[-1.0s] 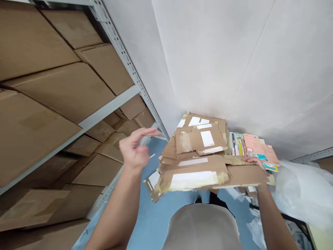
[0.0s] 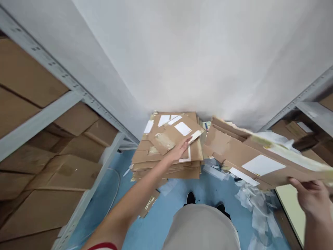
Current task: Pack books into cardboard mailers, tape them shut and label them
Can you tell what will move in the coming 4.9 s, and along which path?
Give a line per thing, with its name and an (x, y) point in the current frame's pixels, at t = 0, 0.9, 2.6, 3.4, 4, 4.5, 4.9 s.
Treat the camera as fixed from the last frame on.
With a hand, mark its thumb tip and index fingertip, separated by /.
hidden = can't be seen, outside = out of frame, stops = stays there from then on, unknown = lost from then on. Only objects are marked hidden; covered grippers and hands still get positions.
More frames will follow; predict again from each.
brown cardboard mailer box with white labels: (250, 194) outside outside outside outside (332, 213) outside
small flattened cardboard box with white label: (176, 135) (251, 141) hidden hidden hidden hidden hidden
left hand: (190, 142)/(192, 137) (312, 184)/(301, 179) (330, 188)/(326, 180) (319, 185)/(327, 190) (320, 189)/(316, 190) (320, 193)/(318, 193) (315, 188)/(314, 188)

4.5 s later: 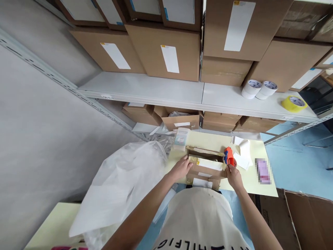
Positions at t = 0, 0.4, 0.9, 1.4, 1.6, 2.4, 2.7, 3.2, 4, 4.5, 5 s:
brown cardboard mailer box with white labels: (206, 167) (205, 163) (205, 161) (207, 162) (206, 163) (206, 162) (206, 162) (207, 159) (209, 164) (207, 166) (205, 169)
orange and blue tape dispenser: (229, 156) (229, 156) (229, 156) (229, 156) (229, 156) (229, 156) (229, 156) (228, 157) (228, 154) (224, 161) (227, 161)
left hand: (191, 162)/(192, 163) (188, 161)/(187, 162) (193, 156)/(194, 148) (191, 153)/(189, 150) (191, 154)/(189, 149) (206, 163)/(204, 150) (206, 163)/(203, 150) (208, 169)/(202, 151) (212, 177)/(207, 156) (212, 178)/(209, 157) (211, 154)/(215, 156)
right hand: (226, 165)/(225, 169) (225, 165)/(226, 159) (222, 158)/(220, 155) (226, 155)/(222, 152) (220, 156)/(221, 150) (217, 162)/(219, 153) (224, 160)/(223, 159) (229, 163)/(229, 159) (239, 147)/(235, 150) (227, 153)/(227, 159) (232, 155)/(231, 160)

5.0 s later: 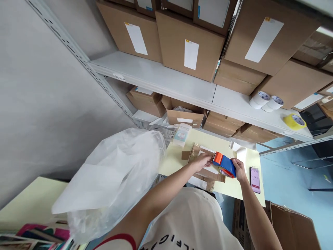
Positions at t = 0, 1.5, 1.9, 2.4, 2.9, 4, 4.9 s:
brown cardboard mailer box with white labels: (203, 168) (205, 166) (209, 164) (208, 162) (208, 158) (202, 164) (206, 159)
orange and blue tape dispenser: (224, 165) (229, 169) (230, 166) (242, 169) (236, 169) (230, 171) (231, 172)
left hand: (212, 155)/(215, 157) (192, 154)/(192, 152) (207, 177)/(214, 151) (203, 174)/(209, 151) (224, 173)/(227, 158) (187, 154)/(179, 148) (196, 143)/(197, 147)
right hand: (233, 158)/(230, 164) (233, 166)/(239, 174) (233, 164)/(238, 171) (245, 167)/(246, 173) (238, 170)/(242, 172) (229, 180)/(227, 174) unknown

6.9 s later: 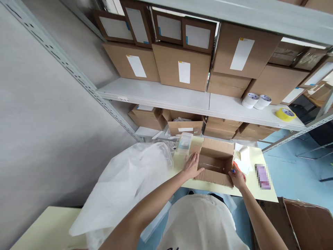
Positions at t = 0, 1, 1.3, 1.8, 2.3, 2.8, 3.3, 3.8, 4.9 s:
brown cardboard mailer box with white labels: (215, 163) (219, 157) (219, 157) (218, 158) (216, 164) (216, 161) (214, 162) (214, 163) (212, 160)
small plastic-wrapped book pack: (185, 142) (185, 143) (185, 143) (183, 144) (215, 150) (217, 158) (214, 163) (210, 160) (210, 160)
left hand: (205, 168)/(200, 154) (185, 152)/(182, 150) (188, 148)/(180, 146) (181, 149)/(178, 147) (208, 153)/(206, 148) (213, 159)/(214, 154) (212, 164)/(211, 156) (191, 166)/(197, 164) (198, 185)/(200, 160)
right hand: (229, 172)/(230, 165) (198, 172)/(195, 163) (198, 172)/(196, 164) (200, 170)/(198, 160) (228, 173)/(236, 162) (228, 172)/(232, 161) (229, 172)/(229, 164) (229, 167)/(229, 158) (226, 178)/(226, 164)

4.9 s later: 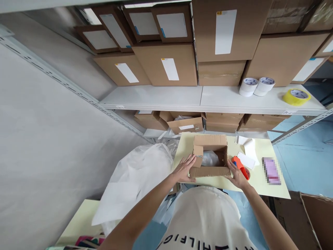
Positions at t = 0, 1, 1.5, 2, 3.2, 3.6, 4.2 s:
left hand: (195, 183)/(197, 158) (189, 168)/(197, 160) (192, 159)/(190, 150) (193, 157)/(193, 152) (207, 168)/(209, 155) (209, 170)/(209, 155) (205, 171)/(203, 153)
right hand: (224, 175)/(225, 160) (226, 170)/(224, 166) (226, 162)/(229, 154) (228, 141)/(225, 139) (220, 165)/(220, 154) (218, 165)/(219, 155) unknown

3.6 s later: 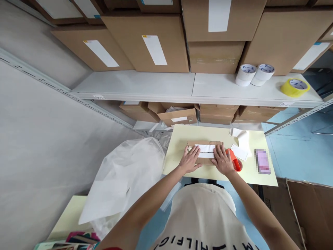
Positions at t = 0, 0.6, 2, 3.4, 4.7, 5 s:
brown cardboard mailer box with white labels: (204, 153) (205, 153) (201, 153) (205, 152) (198, 151) (197, 150)
orange and blue tape dispenser: (235, 160) hidden (221, 149) (223, 149) (234, 154) (223, 152)
left hand: (202, 164)/(202, 149) (198, 165)/(196, 147) (187, 146)/(188, 149) (196, 166)/(201, 142) (218, 165)/(218, 145) (217, 164)/(218, 154)

